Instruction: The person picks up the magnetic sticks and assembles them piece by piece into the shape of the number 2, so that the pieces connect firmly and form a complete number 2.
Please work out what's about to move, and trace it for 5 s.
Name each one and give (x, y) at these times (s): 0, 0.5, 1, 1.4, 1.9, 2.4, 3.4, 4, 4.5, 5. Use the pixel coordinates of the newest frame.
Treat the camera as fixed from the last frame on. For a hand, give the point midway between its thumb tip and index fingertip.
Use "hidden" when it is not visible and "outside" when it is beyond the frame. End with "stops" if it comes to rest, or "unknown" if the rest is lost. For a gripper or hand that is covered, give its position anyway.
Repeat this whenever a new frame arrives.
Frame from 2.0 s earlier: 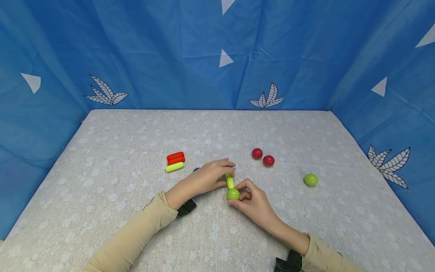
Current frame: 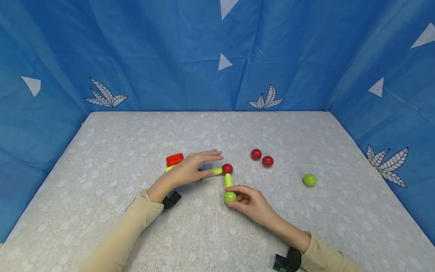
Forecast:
yellow-green magnetic stick: (169, 168) (169, 168) (175, 169) (175, 168) (198, 191) (211, 205) (214, 201) stops
left hand: (217, 168) (174, 167) (168, 174) (170, 174) (194, 196) (209, 210) (212, 207) (210, 193) (210, 200) (209, 207)

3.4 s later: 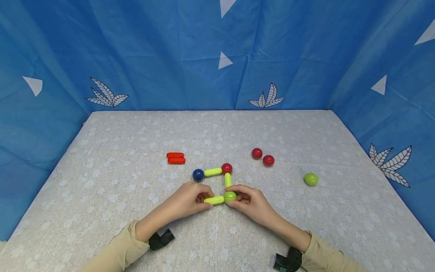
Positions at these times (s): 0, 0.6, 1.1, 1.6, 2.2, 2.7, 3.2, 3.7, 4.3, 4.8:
left hand: (212, 207) (210, 192) (210, 199) (209, 206) (209, 204) (209, 203) (209, 203) (210, 204) (199, 175) (200, 172)

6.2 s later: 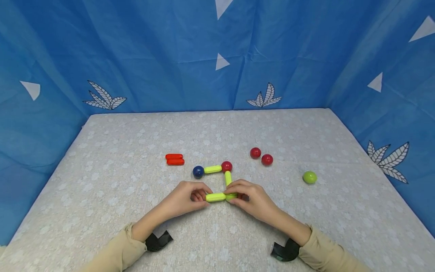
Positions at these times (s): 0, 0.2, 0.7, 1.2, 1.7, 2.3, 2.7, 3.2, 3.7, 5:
red magnetic ball: (267, 160) (267, 160) (266, 160) (261, 159) (228, 187) (211, 193) (211, 191) (210, 191) (207, 190) (207, 189)
left hand: (209, 204) (209, 204) (210, 202) (210, 203) (210, 203) (209, 200) (209, 196) (211, 195) (211, 195) (215, 193)
right hand: (226, 200) (229, 194) (267, 158) (260, 160) (228, 187) (210, 194) (209, 195) (207, 194) (205, 193) (223, 194)

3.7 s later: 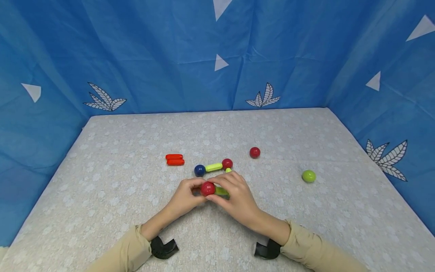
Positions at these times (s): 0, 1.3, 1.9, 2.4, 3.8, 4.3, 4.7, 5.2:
red magnetic ball: (207, 189) (207, 188) (202, 194) stops
red magnetic stick: (175, 162) (175, 162) (175, 162) (175, 162) (176, 162) (177, 162) (182, 173) (189, 205)
left hand: (211, 194) (215, 192) (209, 200) (206, 201) (182, 164) (177, 165) (181, 177) (190, 204)
right hand: (205, 192) (223, 194) (223, 196) stops

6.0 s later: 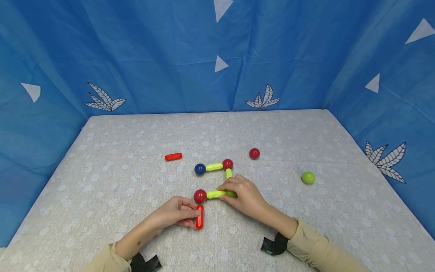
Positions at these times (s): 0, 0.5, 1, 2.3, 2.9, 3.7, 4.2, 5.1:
red magnetic ball: (254, 153) (254, 153) (254, 153) (254, 153) (255, 154) (236, 181) (223, 207) (211, 231)
right hand: (218, 197) (218, 197) (218, 197) (254, 152) (254, 153) (236, 182) (221, 210) (210, 234)

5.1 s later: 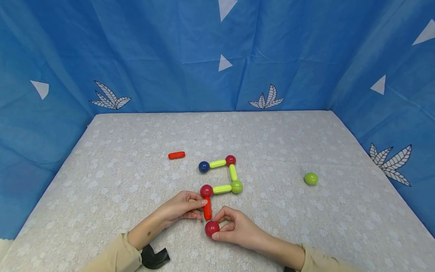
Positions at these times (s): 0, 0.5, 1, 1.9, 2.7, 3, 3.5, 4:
red magnetic stick: (177, 155) (177, 155) (177, 155) (177, 155) (177, 155) (177, 155) (176, 155) (190, 161)
left hand: (206, 207) (206, 207) (206, 207) (206, 207) (201, 205) (183, 176) (173, 157) (186, 167)
right hand: (211, 232) (210, 230) (210, 231) (235, 186) stops

